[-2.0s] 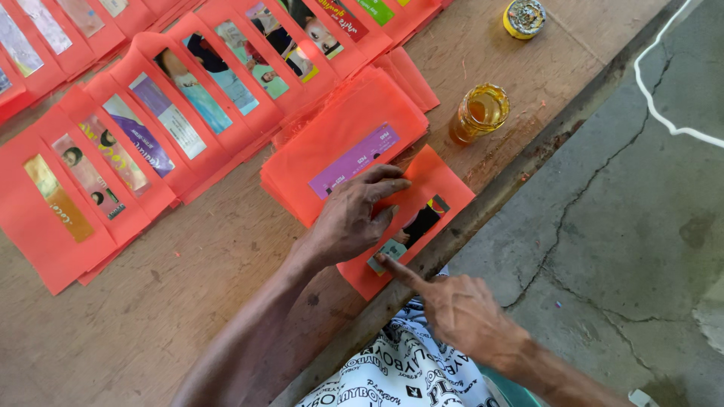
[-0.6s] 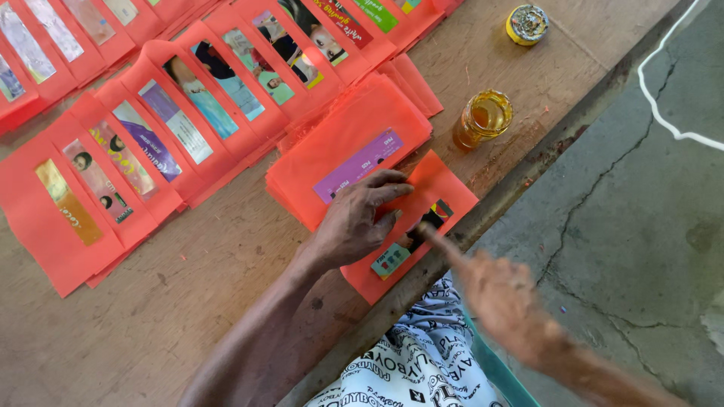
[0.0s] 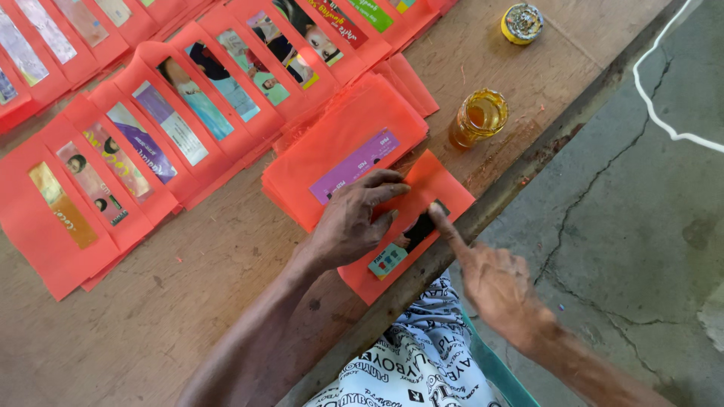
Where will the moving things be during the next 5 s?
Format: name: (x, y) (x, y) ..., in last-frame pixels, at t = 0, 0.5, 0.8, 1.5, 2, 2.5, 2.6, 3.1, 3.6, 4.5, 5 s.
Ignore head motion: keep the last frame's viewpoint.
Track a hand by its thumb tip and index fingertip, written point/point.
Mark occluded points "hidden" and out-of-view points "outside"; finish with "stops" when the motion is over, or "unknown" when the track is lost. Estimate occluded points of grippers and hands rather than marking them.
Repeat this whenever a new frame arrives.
red sheet with black and teal picture strip: (407, 228) (406, 229) (403, 227) (401, 229) (427, 130) outside outside outside outside outside outside
left hand: (385, 220)/(406, 187) (386, 218)/(395, 186) (390, 218)/(401, 197) (383, 218)/(399, 197) (388, 194)/(410, 156) outside outside outside outside outside outside
right hand: (473, 264)/(442, 205) (472, 254)/(463, 203) (457, 270)/(421, 221) (461, 266)/(412, 214) (482, 206)/(526, 135) outside outside outside outside outside outside

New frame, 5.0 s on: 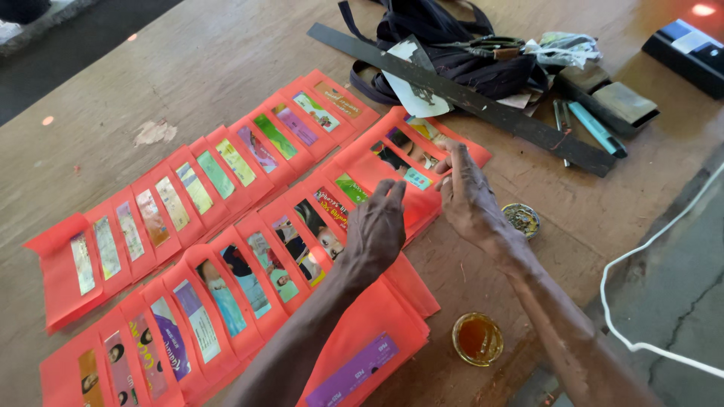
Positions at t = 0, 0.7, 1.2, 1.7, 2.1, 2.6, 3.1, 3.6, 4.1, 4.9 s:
red sheet with black and teal picture strip: (388, 174) (392, 193) stops
red sheet with purple strip: (348, 348) (348, 348) (368, 335) (364, 348) (359, 366) outside outside outside outside outside
left hand: (397, 214)/(399, 185) (385, 276)/(380, 260) (347, 348)/(346, 339) (339, 386)/(350, 376) (336, 404)/(342, 396) outside outside outside outside outside
right hand: (450, 178)/(444, 146) (445, 248)/(430, 201) outside/(434, 377) (425, 384)/(413, 336) (359, 335)/(374, 305) (378, 357)/(383, 298) outside/(497, 359) outside/(492, 355) outside/(508, 387) outside

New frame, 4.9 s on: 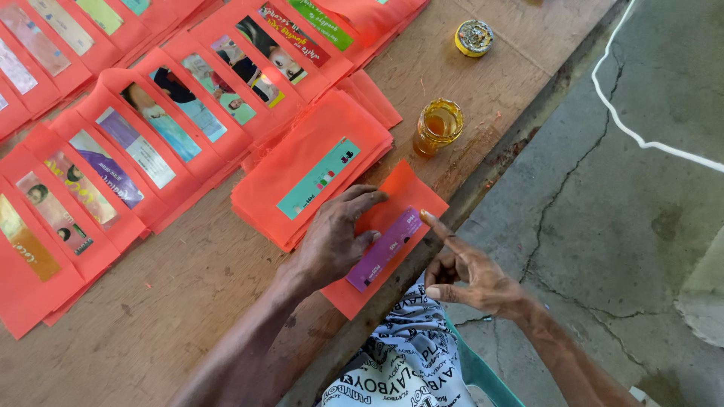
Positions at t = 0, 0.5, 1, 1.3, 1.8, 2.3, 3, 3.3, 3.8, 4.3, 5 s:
red sheet with purple strip: (381, 241) (383, 239) (382, 238) (380, 240) (381, 240) (380, 240) (379, 238) (363, 232) outside outside outside
left hand: (375, 237)/(384, 197) (376, 237)/(384, 193) (372, 232)/(383, 195) (371, 234)/(381, 196) (373, 232)/(382, 196) (365, 223)/(380, 195) (370, 236)/(380, 198) (360, 231)/(383, 196) outside outside outside
right hand: (428, 296)/(431, 208) (422, 311)/(393, 235) (396, 339)/(365, 272) (402, 328)/(384, 263) (420, 287)/(413, 206) (415, 313)/(374, 243) (398, 330)/(357, 272) (394, 304)/(388, 246) (386, 29)/outside outside outside

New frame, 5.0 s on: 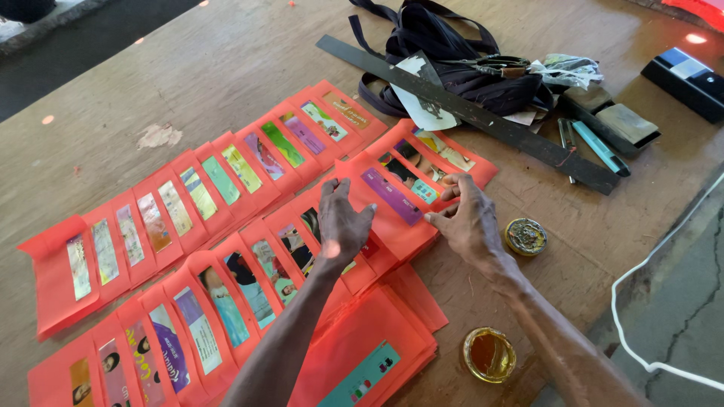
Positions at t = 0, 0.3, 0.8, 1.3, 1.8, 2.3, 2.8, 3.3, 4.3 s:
red sheet with teal strip: (354, 360) (354, 360) (354, 360) (354, 360) (354, 360) (354, 360) (368, 342) (367, 378) outside
left hand: (373, 207)/(343, 181) (371, 208)/(343, 181) (353, 213)/(328, 181) (378, 261)/(380, 239) (401, 266)/(411, 257) (370, 316)/(376, 289) (350, 366)/(348, 357) outside outside
right hand: (427, 216)/(448, 179) (431, 209)/(445, 171) (434, 218)/(429, 177) (440, 218)/(439, 177) (450, 211)/(454, 171) (429, 343)/(446, 249) outside outside/(396, 370) outside

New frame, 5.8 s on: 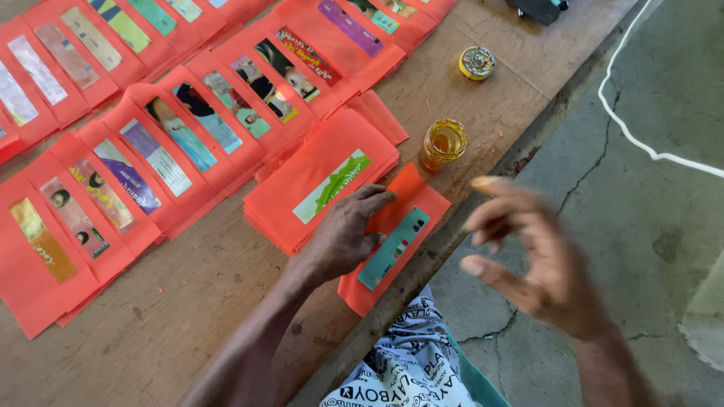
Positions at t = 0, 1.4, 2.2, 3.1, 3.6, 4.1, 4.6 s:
red sheet with teal strip: (390, 239) (390, 240) (390, 238) (388, 236) (402, 136) outside outside
left hand: (381, 241)/(393, 195) (378, 238)/(393, 198) (380, 235)/(392, 197) (374, 235)/(393, 199) (365, 197)/(367, 149) outside outside
right hand: (468, 262)/(486, 184) (434, 299)/(435, 213) (423, 321)/(379, 255) (441, 285)/(418, 236) (422, 254)/(488, 142) outside (356, 5)/outside

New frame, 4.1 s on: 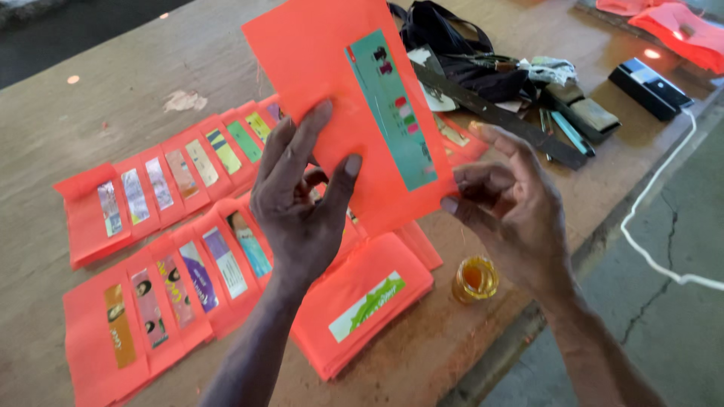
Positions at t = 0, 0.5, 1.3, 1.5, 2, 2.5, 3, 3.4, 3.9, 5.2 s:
red sheet with teal strip: (353, 113) (358, 165) (357, 183) stops
red sheet with green and white strip: (361, 294) (361, 294) (361, 294) (361, 294) (361, 294) (359, 289) (360, 290) (361, 293) (281, 315) (415, 382)
left hand: (352, 161)/(323, 111) (351, 164)/(326, 138) (352, 185)/(328, 160) (352, 188)/(329, 162) (361, 213)/(354, 194) (373, 269)/(368, 260) (357, 284)/(357, 278) (359, 288)/(343, 272) (218, 398)/(207, 378) (404, 393)/(418, 358)
right hand: (446, 203)/(478, 132) (401, 183)/(408, 142) (415, 177)/(415, 153) (409, 182)/(404, 158) (407, 178)/(403, 158) (442, 244)/(438, 204) (419, 317)/(422, 273) (408, 315)/(408, 266) (396, 309)/(400, 263) (482, 341)/(471, 298)

